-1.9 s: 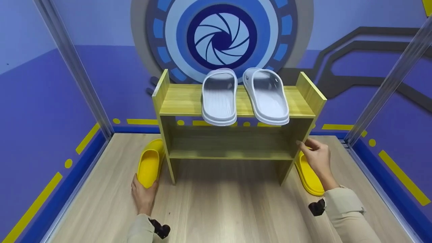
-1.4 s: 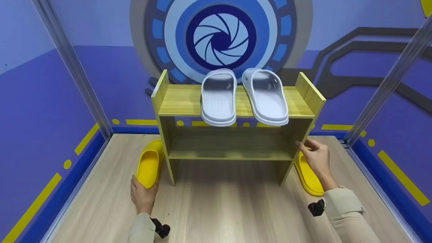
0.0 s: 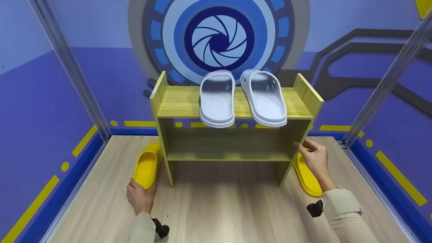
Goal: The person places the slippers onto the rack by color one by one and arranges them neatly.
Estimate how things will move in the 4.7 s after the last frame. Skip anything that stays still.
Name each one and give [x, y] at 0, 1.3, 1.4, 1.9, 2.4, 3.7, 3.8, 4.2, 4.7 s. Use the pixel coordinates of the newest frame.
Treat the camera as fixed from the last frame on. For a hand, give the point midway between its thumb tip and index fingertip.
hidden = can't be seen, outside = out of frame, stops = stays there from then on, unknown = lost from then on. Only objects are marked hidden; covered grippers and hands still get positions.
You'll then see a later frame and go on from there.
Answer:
yellow slipper: [148, 165] [140, 165] [139, 166] [136, 166] [133, 171] [137, 190] [140, 190] [150, 190] [166, 187]
left hand: [146, 184] [133, 181] [131, 181] [126, 180] [119, 183] [118, 196] [120, 196] [130, 194] [142, 189]

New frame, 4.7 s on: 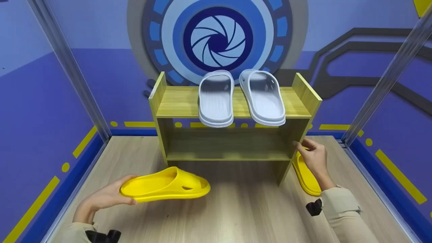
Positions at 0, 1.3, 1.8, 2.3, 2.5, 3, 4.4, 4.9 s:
yellow slipper: [165, 186] [187, 168] [193, 161] [196, 155] [196, 153] [200, 155] [211, 147] [212, 147]
left hand: [142, 189] [164, 176] [173, 172] [179, 169] [180, 167] [187, 171] [210, 165] [209, 164]

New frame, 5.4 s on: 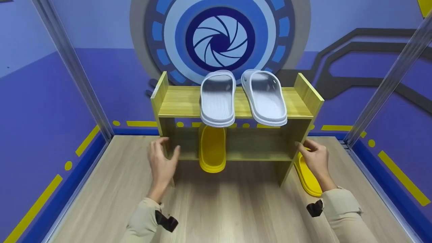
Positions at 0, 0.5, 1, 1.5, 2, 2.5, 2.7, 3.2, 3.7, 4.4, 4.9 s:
left hand: [177, 146] [164, 134] [169, 142] stops
right hand: [300, 143] [299, 143] [299, 143] [300, 143] [317, 153] [321, 171] [322, 175] [321, 184] [317, 185] [321, 184] [322, 186]

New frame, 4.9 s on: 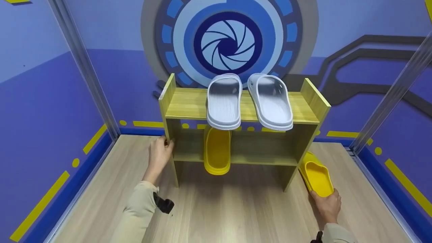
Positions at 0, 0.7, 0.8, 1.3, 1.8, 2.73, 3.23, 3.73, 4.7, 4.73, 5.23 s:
yellow slipper: [317, 175] [318, 176] [318, 176] [319, 176] [322, 180] [328, 189] [333, 197] [319, 196] [288, 193] [288, 193] [288, 170]
right hand: [326, 192] [329, 191] [330, 191] [331, 191] [338, 193] [352, 199] [359, 203] unknown

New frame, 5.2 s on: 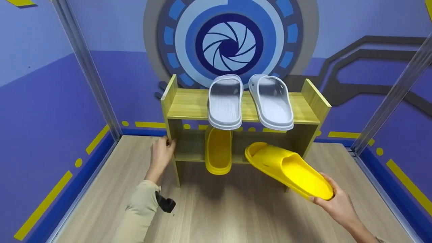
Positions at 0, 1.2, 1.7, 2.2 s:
yellow slipper: [288, 170] [270, 154] [259, 151] [256, 148]
right hand: [316, 187] [289, 173] [272, 171] [265, 170]

